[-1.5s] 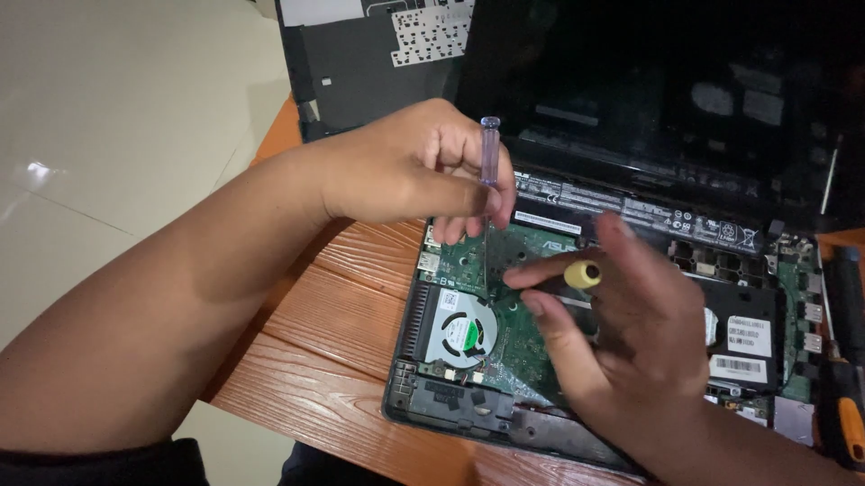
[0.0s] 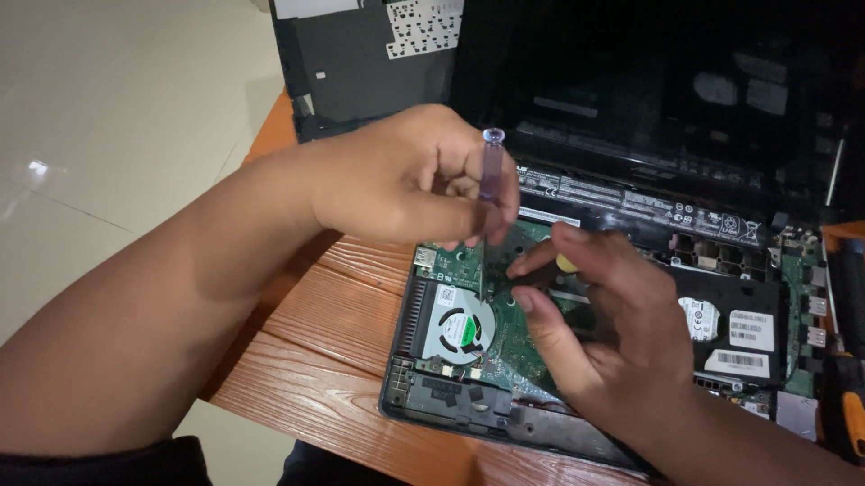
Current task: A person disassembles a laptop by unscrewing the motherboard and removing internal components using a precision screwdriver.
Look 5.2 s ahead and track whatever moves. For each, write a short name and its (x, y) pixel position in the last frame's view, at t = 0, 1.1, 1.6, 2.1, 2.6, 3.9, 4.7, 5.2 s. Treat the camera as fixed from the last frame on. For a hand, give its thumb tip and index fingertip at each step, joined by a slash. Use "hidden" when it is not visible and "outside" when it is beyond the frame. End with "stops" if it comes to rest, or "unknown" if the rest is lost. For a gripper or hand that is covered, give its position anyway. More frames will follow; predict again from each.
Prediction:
clear purple-handled screwdriver: (489, 203) (489, 224) (488, 232) (494, 246) stops
black precision screwdriver with yellow cap: (535, 277) (535, 280) (535, 279) (537, 277) (542, 278) (559, 265) (540, 287) (558, 280)
left hand: (480, 220)/(494, 241) (490, 239)/(498, 261) (489, 248)/(493, 276) (497, 263)/(473, 286) (509, 273)/(485, 281) (509, 270)/(505, 283) (497, 265)/(500, 287) (496, 261)/(500, 288)
right hand: (527, 297)/(560, 236) (528, 298)/(555, 236) (525, 300)/(562, 241) (534, 299)/(575, 231) (533, 295)/(575, 223) (550, 283)/(595, 211) (532, 300)/(578, 233) (559, 294)/(586, 245)

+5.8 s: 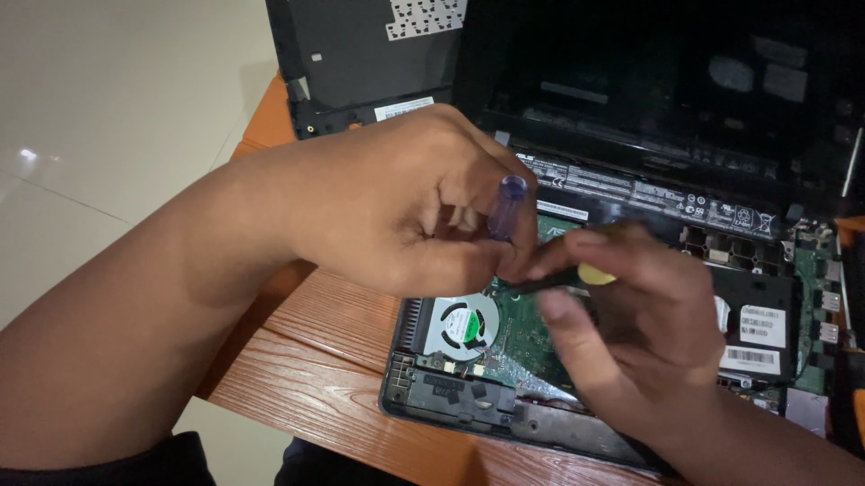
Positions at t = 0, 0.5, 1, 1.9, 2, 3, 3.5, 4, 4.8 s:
black precision screwdriver with yellow cap: (551, 281) (543, 279) (547, 280) (566, 247) (561, 248) (564, 250) (562, 249) (629, 262) (507, 304)
left hand: (501, 251)/(513, 280) (506, 251)/(504, 277) (506, 249)/(507, 277) (508, 255)/(505, 277) (509, 255)/(508, 276) (504, 249)/(499, 274) (502, 249)/(505, 277) (504, 249)/(499, 276) (486, 245)/(484, 276)
right hand: (557, 297)/(590, 239) (555, 293)/(577, 242) (536, 294)/(576, 244) (549, 269)/(617, 172) (547, 270)/(610, 173) (546, 265)/(606, 178) (544, 265)/(604, 178) (625, 273)/(667, 195) (508, 308)/(510, 292)

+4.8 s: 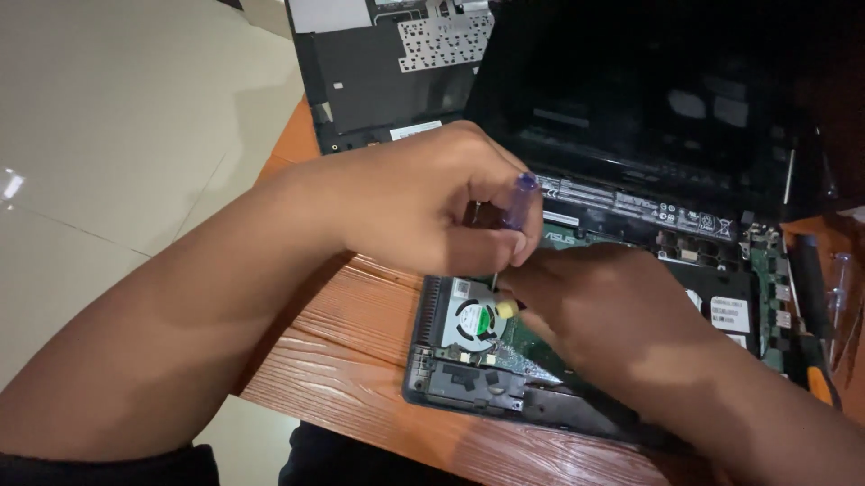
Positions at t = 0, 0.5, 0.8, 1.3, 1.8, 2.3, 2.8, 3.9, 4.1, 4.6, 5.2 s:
black precision screwdriver with yellow cap: (514, 304) (515, 306) (575, 280) (523, 308) (519, 288) (616, 229) (577, 250) (551, 270) (546, 260) (537, 262) (550, 254)
left hand: (510, 242)/(507, 268) (514, 240)/(510, 268) (516, 243)/(511, 262) (516, 238)/(517, 261) (518, 239)/(515, 265) (519, 239)/(521, 259) (518, 236)/(523, 260) (522, 235)/(521, 252) (524, 238)/(521, 259) stops
right hand: (514, 308)/(516, 292) (510, 307)/(515, 287) (555, 321)/(542, 287) (534, 304)/(503, 291) (521, 307)/(501, 275) (610, 231)/(568, 246) (573, 244)/(542, 256) (518, 285)/(536, 244) (533, 276)/(588, 209) (529, 274)/(554, 228) (546, 268)/(560, 206)

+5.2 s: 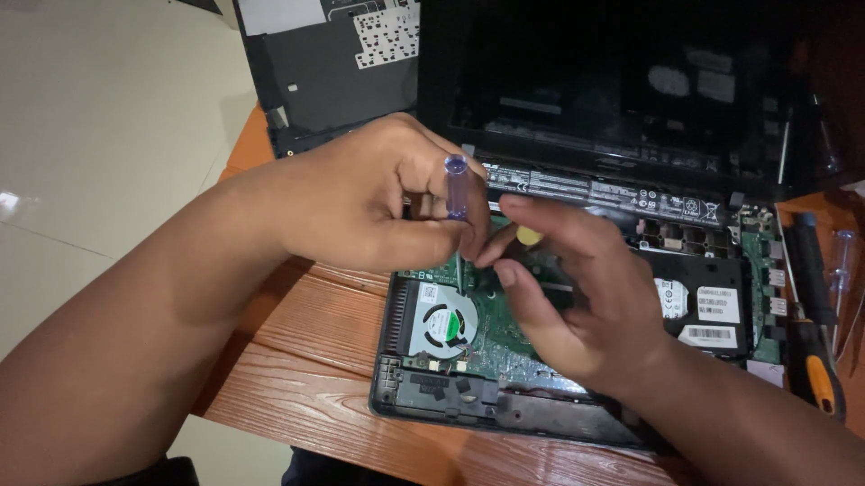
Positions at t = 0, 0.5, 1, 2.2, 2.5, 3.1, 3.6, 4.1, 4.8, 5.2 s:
black precision screwdriver with yellow cap: (506, 255) (513, 240) (511, 240) (500, 268) (507, 277) (509, 270) (511, 259) (499, 294) (486, 300) (483, 295)
right hand: (504, 270)/(511, 204) (513, 251)/(535, 182) (509, 251)/(521, 180) (491, 282)/(501, 231) (498, 286)/(497, 225) (503, 278)/(510, 211) (497, 273)/(512, 194) (499, 305)/(483, 281) (485, 308)/(477, 296) (485, 297)/(483, 293)

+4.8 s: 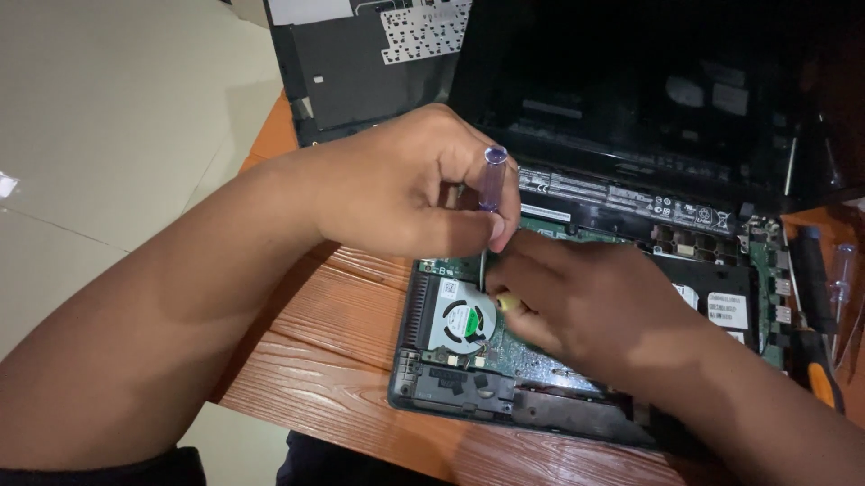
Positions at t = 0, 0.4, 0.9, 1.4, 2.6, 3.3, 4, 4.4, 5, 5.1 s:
black precision screwdriver with yellow cap: (507, 297) (504, 292) (508, 314) (500, 293) (524, 312) (504, 301) (606, 225) (567, 246) stops
right hand: (504, 305)/(499, 293) (506, 294)/(504, 290) (504, 302)/(500, 294) (501, 305)/(499, 288) (522, 311)/(490, 297) (504, 294)/(499, 274) (646, 195)/(569, 226) (576, 207)/(550, 247) (574, 221)/(545, 253) (575, 222)/(545, 253)

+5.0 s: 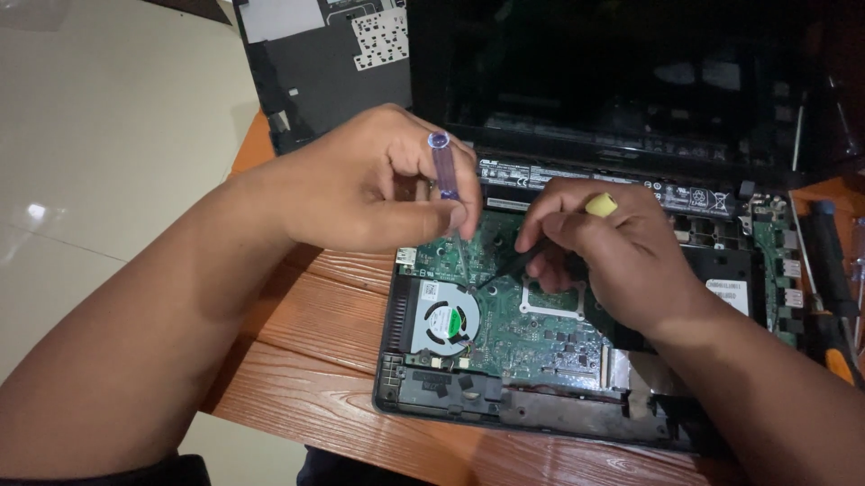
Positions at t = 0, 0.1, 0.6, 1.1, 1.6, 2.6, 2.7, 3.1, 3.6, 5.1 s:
clear purple-handled screwdriver: (450, 201) (450, 202) (448, 202) (446, 205) (448, 207) (437, 215) (432, 218) (430, 219) (428, 214) (442, 192)
black precision screwdriver with yellow cap: (543, 244) (543, 245) (544, 246) (544, 247) (544, 248) (568, 256) (583, 267) (574, 327) (570, 345) (584, 282)
left hand: (460, 214)/(469, 239) (460, 215)/(471, 239) (459, 218)/(469, 242) (457, 219)/(466, 245) (461, 221)/(471, 248) (451, 229)/(464, 252) (445, 235)/(462, 258) (439, 238)/(458, 255) (439, 236)/(462, 251) (454, 212)/(469, 222)
right hand: (549, 213)/(522, 248) (549, 214)/(522, 247) (549, 222)/(520, 248) (550, 228)/(521, 251) (554, 231)/(521, 251) (542, 269)/(521, 268) (544, 297)/(521, 283) (546, 330)/(507, 295) (548, 327)/(492, 286) (566, 295)/(567, 261)

